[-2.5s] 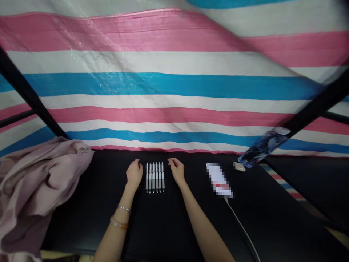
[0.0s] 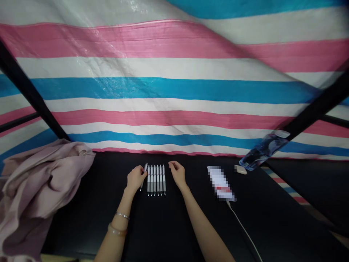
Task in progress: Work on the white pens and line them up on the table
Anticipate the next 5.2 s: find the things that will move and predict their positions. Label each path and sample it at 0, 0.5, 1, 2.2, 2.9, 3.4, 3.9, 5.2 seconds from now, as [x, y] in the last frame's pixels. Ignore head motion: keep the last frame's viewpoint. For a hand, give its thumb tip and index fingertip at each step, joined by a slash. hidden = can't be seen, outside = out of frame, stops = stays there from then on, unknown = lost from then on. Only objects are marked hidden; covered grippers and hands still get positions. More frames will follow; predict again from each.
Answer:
white pen with grey grip: [143, 177] [144, 169] [145, 162] [150, 165] [152, 165] stops
left hand: [145, 172]/[144, 173] [145, 168]/[144, 169] [143, 161]/[141, 161] [144, 161]/[146, 168] [146, 161]/[147, 167] [146, 161]/[148, 167] [147, 161]/[148, 167] [146, 161]/[144, 170]
right hand: [170, 163]/[168, 164] [170, 162]/[168, 164] [167, 165]/[165, 160] [161, 168]/[161, 167] [163, 167]/[162, 167] [161, 168]/[161, 167] [160, 169]/[158, 164] [165, 168]/[162, 169]

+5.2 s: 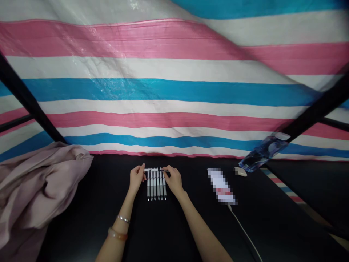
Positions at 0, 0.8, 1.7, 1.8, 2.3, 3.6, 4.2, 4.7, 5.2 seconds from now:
white pen with grey grip: [153, 170] [139, 160] [146, 166] [146, 166] [152, 168] stops
left hand: [146, 165]/[144, 174] [136, 163]/[138, 164] [139, 162]/[139, 166] [140, 162]/[139, 166] [145, 165]/[145, 168] [144, 164]/[145, 165] [146, 167]/[144, 164] [145, 166]/[143, 164] [143, 165]/[141, 163]
right hand: [165, 171]/[162, 172] [170, 166]/[172, 159] [168, 169]/[166, 166] [168, 169]/[165, 166] [164, 171]/[160, 169] [158, 174]/[156, 171] [159, 174]/[159, 167] [159, 174]/[157, 172] [161, 175]/[160, 171]

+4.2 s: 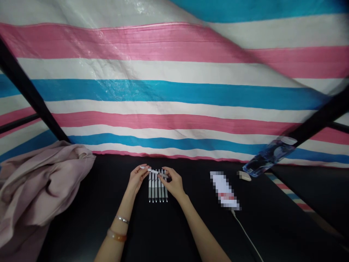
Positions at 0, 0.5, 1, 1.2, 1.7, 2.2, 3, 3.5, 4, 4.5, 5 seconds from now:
white pen with grey grip: [154, 172] [154, 171] [154, 171] [154, 171] [154, 171] [154, 172] [153, 172] [142, 173] [145, 176] [144, 178] [139, 184]
left hand: [148, 168]/[146, 165] [146, 167]/[144, 165] [145, 166]/[143, 164] [144, 166]/[143, 165] [144, 166]/[143, 165] [145, 165]/[144, 166] [145, 165]/[144, 166] [138, 163]/[133, 161] [140, 165]/[136, 165] stops
right hand: [161, 176]/[161, 169] [161, 176]/[158, 173] [162, 176]/[161, 173] [163, 175]/[162, 177] [165, 173]/[165, 180] [162, 174]/[163, 179] [161, 174]/[163, 182] [168, 170]/[170, 178] [172, 168]/[172, 177] stops

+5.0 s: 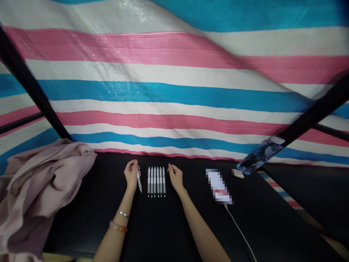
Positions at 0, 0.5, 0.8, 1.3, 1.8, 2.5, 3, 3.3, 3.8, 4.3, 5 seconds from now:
white pen with grey grip: [139, 180] [147, 183] [146, 183] [147, 182] [146, 181] [145, 183] hidden hidden hidden hidden hidden
left hand: [138, 162]/[137, 161] [148, 172]/[148, 165] [149, 171]/[149, 165] [148, 169]/[146, 164] [147, 169]/[147, 167] [149, 169]/[150, 166] [154, 168]/[152, 166] [157, 173]/[154, 166] [160, 180]/[157, 167] [157, 178]/[153, 166] [158, 177]/[154, 165]
right hand: [170, 165]/[169, 173] [169, 165]/[168, 173] [169, 165]/[168, 173] [166, 167]/[166, 173] [165, 169]/[164, 171] [155, 175]/[154, 169] [116, 220]/[119, 217] [131, 205]/[129, 202] [164, 174]/[165, 166] [162, 178]/[164, 167] [164, 178]/[162, 168]

